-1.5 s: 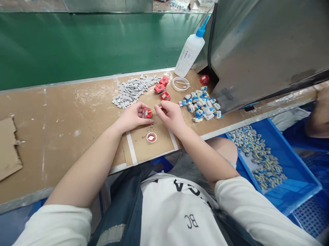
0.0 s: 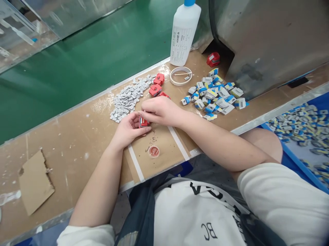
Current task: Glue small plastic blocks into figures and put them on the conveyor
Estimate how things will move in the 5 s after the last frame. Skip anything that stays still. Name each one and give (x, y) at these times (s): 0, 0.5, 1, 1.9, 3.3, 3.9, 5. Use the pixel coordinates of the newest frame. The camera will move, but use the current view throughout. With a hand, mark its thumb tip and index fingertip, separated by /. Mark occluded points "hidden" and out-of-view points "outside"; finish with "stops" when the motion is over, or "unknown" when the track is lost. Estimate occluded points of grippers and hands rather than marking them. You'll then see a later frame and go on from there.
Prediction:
red plastic torso block: (144, 122) (143, 121) (143, 120) (145, 121) (145, 121) (145, 121) (137, 114)
thin glue applicator stick: (142, 115) (154, 140) (154, 147) (148, 113) (147, 115) (149, 114) (154, 145)
left hand: (153, 130)/(146, 120) (152, 131)/(145, 117) (151, 128)/(146, 116) (154, 130)/(147, 118) (153, 131)/(147, 117) (154, 131)/(147, 117) (147, 121)/(138, 111)
right hand: (140, 113)/(153, 115) (144, 137)/(160, 133) (149, 150)/(164, 145) (143, 105)/(161, 109) (141, 108)/(158, 111) (144, 106)/(160, 109) (141, 102)/(144, 106)

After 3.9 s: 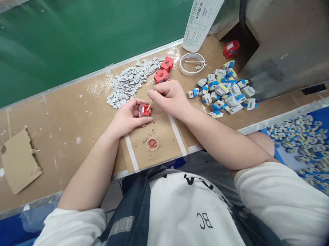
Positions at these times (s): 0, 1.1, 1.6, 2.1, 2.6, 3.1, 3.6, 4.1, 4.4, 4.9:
red plastic torso block: (145, 110) (138, 101) (139, 109) (135, 114) (138, 109) (141, 107) (136, 107) (136, 123) (143, 125) (149, 141)
thin glue applicator stick: (151, 103) (151, 139) stops
blue, yellow and grey block: hidden hidden hidden (178, 81) (144, 103) (142, 101) (137, 104) (146, 130) (152, 138) (157, 155)
left hand: (154, 122)/(148, 106) (148, 110)/(138, 97) (147, 121)/(140, 103) (134, 128)/(145, 102) (154, 120)/(138, 105) (154, 112)/(136, 105) (149, 110)/(133, 102) (149, 131)/(132, 113) (150, 142)/(130, 122) (157, 163)/(143, 143)
right hand: (146, 92)/(164, 98) (147, 86)/(147, 93) (168, 65)/(173, 70) (174, 86)/(173, 77) (141, 108)/(146, 98) (139, 105)/(143, 102) (125, 110)/(138, 98) (141, 139)/(132, 111) (149, 148)/(149, 112) (148, 172)/(153, 129)

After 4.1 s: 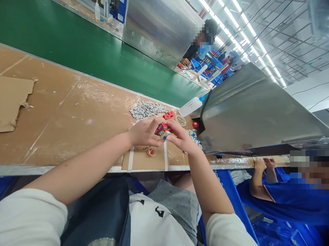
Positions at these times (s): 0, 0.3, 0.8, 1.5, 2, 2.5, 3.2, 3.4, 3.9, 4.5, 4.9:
red plastic torso block: (161, 129) (168, 131) (167, 141) (160, 124) (158, 126) (161, 137) (161, 139) stops
blue, yellow and grey block: (165, 135) (170, 140) (169, 150) (161, 117) (160, 120) (160, 130) (160, 132) stops
left hand: (162, 138)/(165, 123) (167, 142)/(164, 126) (170, 153)/(158, 143) (161, 114)/(150, 130) (162, 129)/(154, 119) (166, 146)/(151, 131) (167, 142)/(152, 133) (167, 142)/(151, 133) (166, 148)/(152, 135) (166, 147)/(153, 135) (166, 146)/(152, 135)
right hand: (165, 138)/(160, 123) (172, 142)/(169, 128) (173, 151)/(164, 138) (159, 133)/(163, 114) (156, 128)/(161, 118) (160, 138)/(163, 132) (162, 147)/(164, 135) (163, 147)/(163, 135) (162, 138)/(164, 136) (160, 145)/(164, 136) (161, 146)/(164, 135)

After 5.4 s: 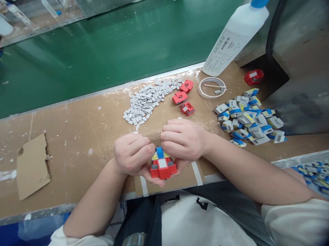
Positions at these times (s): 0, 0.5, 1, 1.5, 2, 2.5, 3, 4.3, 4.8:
red plastic torso block: (163, 168) (163, 167) (163, 167) (162, 165) (161, 167) (162, 172) (161, 141) hidden (54, 125)
blue, yellow and grey block: (160, 153) (160, 153) (160, 153) (159, 150) (158, 154) (158, 159) (160, 131) hidden (24, 119)
left hand: (171, 180)/(150, 156) (167, 183)/(150, 156) (169, 183)/(150, 156) (168, 176)/(150, 152) (168, 181)/(150, 156) (170, 184)/(148, 161) (161, 152)/(162, 125) (158, 137)/(147, 120) (151, 122)/(130, 101)
right hand: (162, 178)/(171, 149) (163, 178)/(171, 149) (161, 177)/(169, 149) (161, 173)/(171, 146) (161, 175)/(171, 150) (164, 181)/(172, 154) (154, 149)/(173, 129) (153, 123)/(154, 119) (140, 99)/(142, 94)

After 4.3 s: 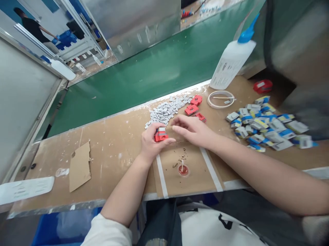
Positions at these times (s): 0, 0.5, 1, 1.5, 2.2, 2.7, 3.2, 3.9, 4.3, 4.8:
red plastic torso block: (161, 136) (126, 126) (157, 79) (124, 108) stops
blue, yellow and grey block: (161, 129) (119, 122) (156, 75) (118, 105) stops
red plastic torso block: (199, 118) (199, 118) (199, 118) (199, 118) hidden hidden (199, 116) (172, 124) (169, 124) (176, 125)
left hand: (175, 140)/(165, 128) (169, 130)/(153, 114) (163, 133)/(170, 126) (162, 128)/(163, 124) (160, 134)/(168, 137) (161, 142)/(172, 142) (168, 135)/(170, 124) (177, 135)/(174, 119) (175, 137)/(172, 126) (182, 139)/(177, 119)
right hand: (170, 129)/(171, 128) (159, 113)/(161, 109) (173, 77)/(174, 70) (176, 117)/(174, 110) (162, 135)/(168, 128) (163, 140)/(165, 134) (190, 122)/(194, 114) (181, 134)/(181, 129) (175, 164)/(190, 162) (181, 162)/(195, 164)

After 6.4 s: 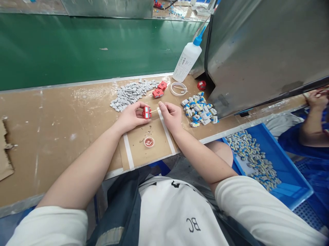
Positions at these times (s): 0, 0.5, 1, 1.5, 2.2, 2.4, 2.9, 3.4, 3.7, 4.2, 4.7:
thin glue applicator stick: (155, 110) (155, 128) (150, 139) stops
red plastic torso block: (147, 112) (146, 111) (128, 96) (130, 98) (136, 101) (136, 102) (136, 102) (136, 102) (136, 102) (138, 103) (136, 101)
small flat grey plastic piece: hidden hidden hidden hidden (147, 95) (155, 89) (142, 98) (141, 100) (140, 99) (143, 101) hidden
left hand: (152, 123)/(148, 110) (152, 121)/(148, 108) (138, 102)/(128, 91) (138, 102)/(130, 92) (142, 107)/(138, 96) (143, 107)/(137, 96) (142, 108)/(138, 97) (142, 109)/(140, 97) (141, 109)/(138, 97) (144, 108)/(141, 95) (138, 104)/(139, 96)
right hand: (160, 103)/(168, 115) (156, 119)/(165, 125) (150, 99)/(151, 101) (145, 93)/(147, 92) (146, 94)/(146, 94) (155, 91)/(152, 91) (143, 100)/(144, 101) (142, 101)/(142, 102) (143, 100)/(141, 103) (143, 101)/(146, 106) (139, 105)/(142, 108)

